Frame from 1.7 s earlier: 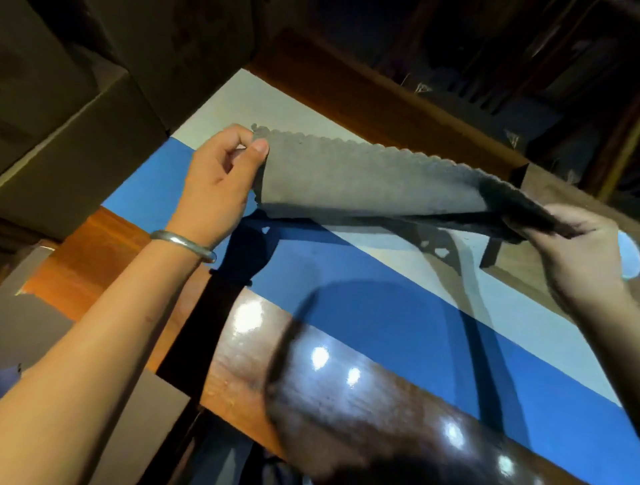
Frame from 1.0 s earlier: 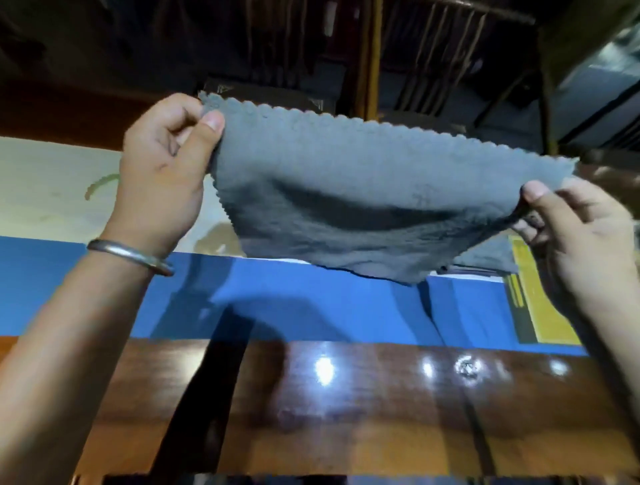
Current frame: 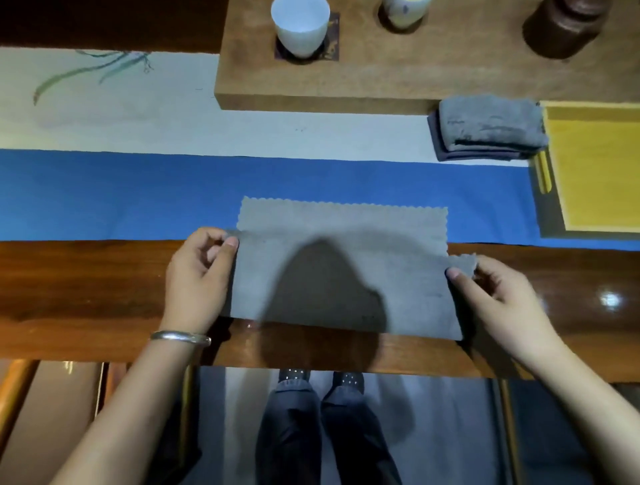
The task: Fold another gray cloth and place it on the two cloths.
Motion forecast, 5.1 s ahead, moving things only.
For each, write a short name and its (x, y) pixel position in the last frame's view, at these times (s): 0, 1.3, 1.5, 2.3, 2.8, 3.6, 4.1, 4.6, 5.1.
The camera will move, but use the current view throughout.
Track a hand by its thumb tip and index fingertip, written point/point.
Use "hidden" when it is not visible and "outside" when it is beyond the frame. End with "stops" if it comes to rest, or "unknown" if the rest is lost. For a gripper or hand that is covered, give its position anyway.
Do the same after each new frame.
gray scalloped cloth: (342, 272) (341, 247) (342, 256) (343, 288) (342, 284) (337, 280) (363, 270) (424, 282) (406, 289)
left hand: (232, 240)/(234, 249) (240, 297)/(248, 274) (240, 295)/(241, 286) (248, 252)/(241, 256) (251, 247)/(239, 261) (257, 275)/(243, 266) (369, 277)/(348, 224) (413, 317)/(412, 275) (385, 291)/(355, 267)
right hand: (449, 271)/(450, 281) (437, 306)/(437, 285) (450, 304)/(447, 303) (445, 281)/(455, 281) (444, 272)/(456, 280) (356, 289)/(354, 273) (422, 255)/(368, 270) (432, 288)/(430, 298) (444, 293)/(460, 313)

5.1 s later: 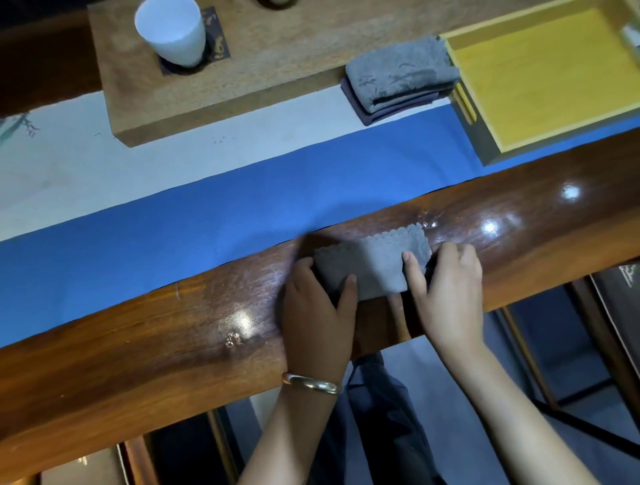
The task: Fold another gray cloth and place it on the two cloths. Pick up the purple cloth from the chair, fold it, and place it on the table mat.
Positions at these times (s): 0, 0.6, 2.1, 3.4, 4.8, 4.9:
gray scalloped cloth: (372, 264) (423, 190) (403, 54) stops
left hand: (354, 273)/(319, 259) (390, 184)/(391, 176) (239, 138)/(214, 128) outside outside outside
right hand: (411, 253)/(432, 267) (465, 184)/(452, 197) (405, 110)/(422, 91) outside outside outside

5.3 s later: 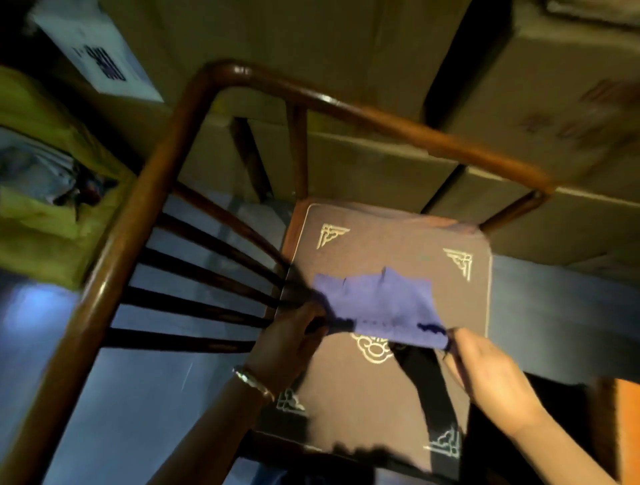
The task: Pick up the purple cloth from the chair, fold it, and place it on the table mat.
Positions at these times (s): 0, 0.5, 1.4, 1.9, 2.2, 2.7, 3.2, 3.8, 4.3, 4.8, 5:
left hand: (325, 325)/(329, 314) (529, 447)/(522, 481) unknown

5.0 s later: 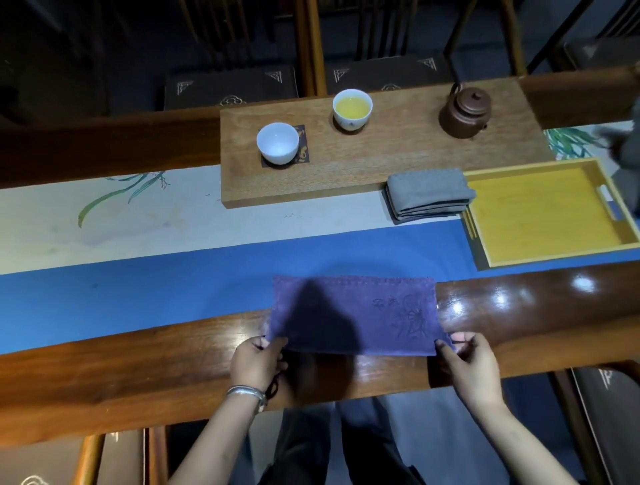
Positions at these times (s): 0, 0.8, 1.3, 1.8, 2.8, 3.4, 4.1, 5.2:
purple cloth: (355, 316) (360, 328) (356, 321) (353, 319) (358, 314) (353, 313) (349, 314) (404, 298)
left hand: (284, 341)/(280, 352) (275, 303)/(282, 308) (279, 313)/(270, 312) (283, 310)/(277, 303) (291, 307)/(287, 303) (277, 290)/(259, 297) (296, 301)/(280, 291) (343, 289)/(348, 279)
right hand: (438, 342)/(449, 341) (446, 303)/(440, 304) (428, 303)/(430, 306) (432, 300)/(431, 303) (434, 297)/(435, 300) (436, 292)/(443, 296) (362, 310)/(362, 306) (422, 306)/(421, 299)

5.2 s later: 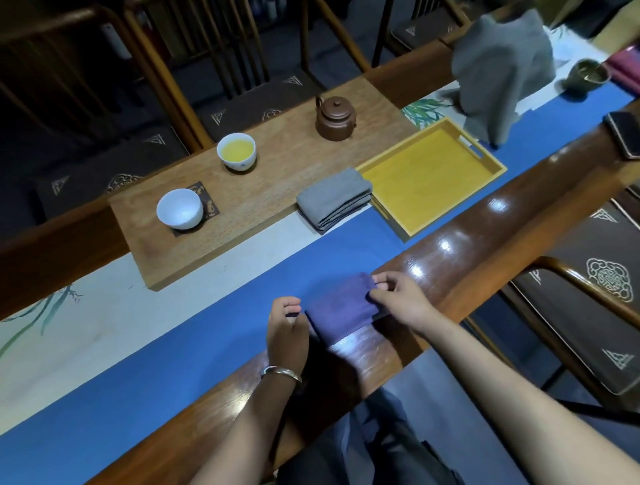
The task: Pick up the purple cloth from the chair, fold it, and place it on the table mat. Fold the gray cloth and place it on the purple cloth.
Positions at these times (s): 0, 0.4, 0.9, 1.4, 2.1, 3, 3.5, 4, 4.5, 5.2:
purple cloth: (342, 307) (360, 308) (357, 302) (351, 214) (333, 197) (333, 185) stops
gray cloth with bamboo print: (500, 72) (500, 72) (500, 72) (500, 72) (500, 72) (500, 72) (500, 72) (500, 72) (496, 87) (503, 77)
left hand: (300, 316)/(300, 304) (341, 321)/(324, 347) (347, 305)/(345, 310) (331, 219)/(324, 224) (312, 209)/(309, 221) (362, 144)/(344, 128) (465, 99)/(451, 81) (498, 50)/(485, 38) (504, 12)/(490, 4) (493, 20)/(488, 19)
right hand: (372, 297)/(369, 290) (394, 302)/(395, 297) (382, 299)/(399, 307) (372, 209)/(369, 214) (353, 187)/(359, 183) (424, 141)/(432, 135) (542, 86)/(561, 78) (556, 46)/(560, 37) (526, 4)/outside (563, 10)/(585, 3)

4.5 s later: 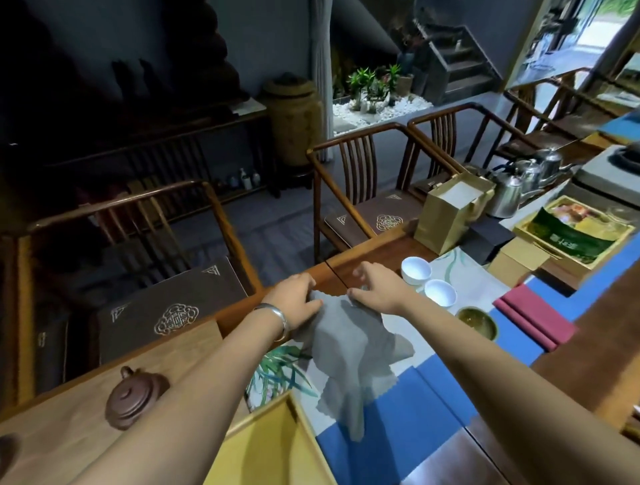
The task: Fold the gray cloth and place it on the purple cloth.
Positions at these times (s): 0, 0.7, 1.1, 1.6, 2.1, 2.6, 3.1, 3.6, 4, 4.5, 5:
gray cloth with bamboo print: (353, 350) (352, 346) (325, 347) outside outside outside outside outside outside outside outside
left hand: (321, 297)/(314, 281) (307, 307)/(294, 314) (244, 329)/(231, 335) outside unknown
right hand: (347, 289)/(354, 274) (383, 304)/(403, 301) (352, 317)/(366, 315) outside/(6, 477) outside outside outside outside outside outside outside

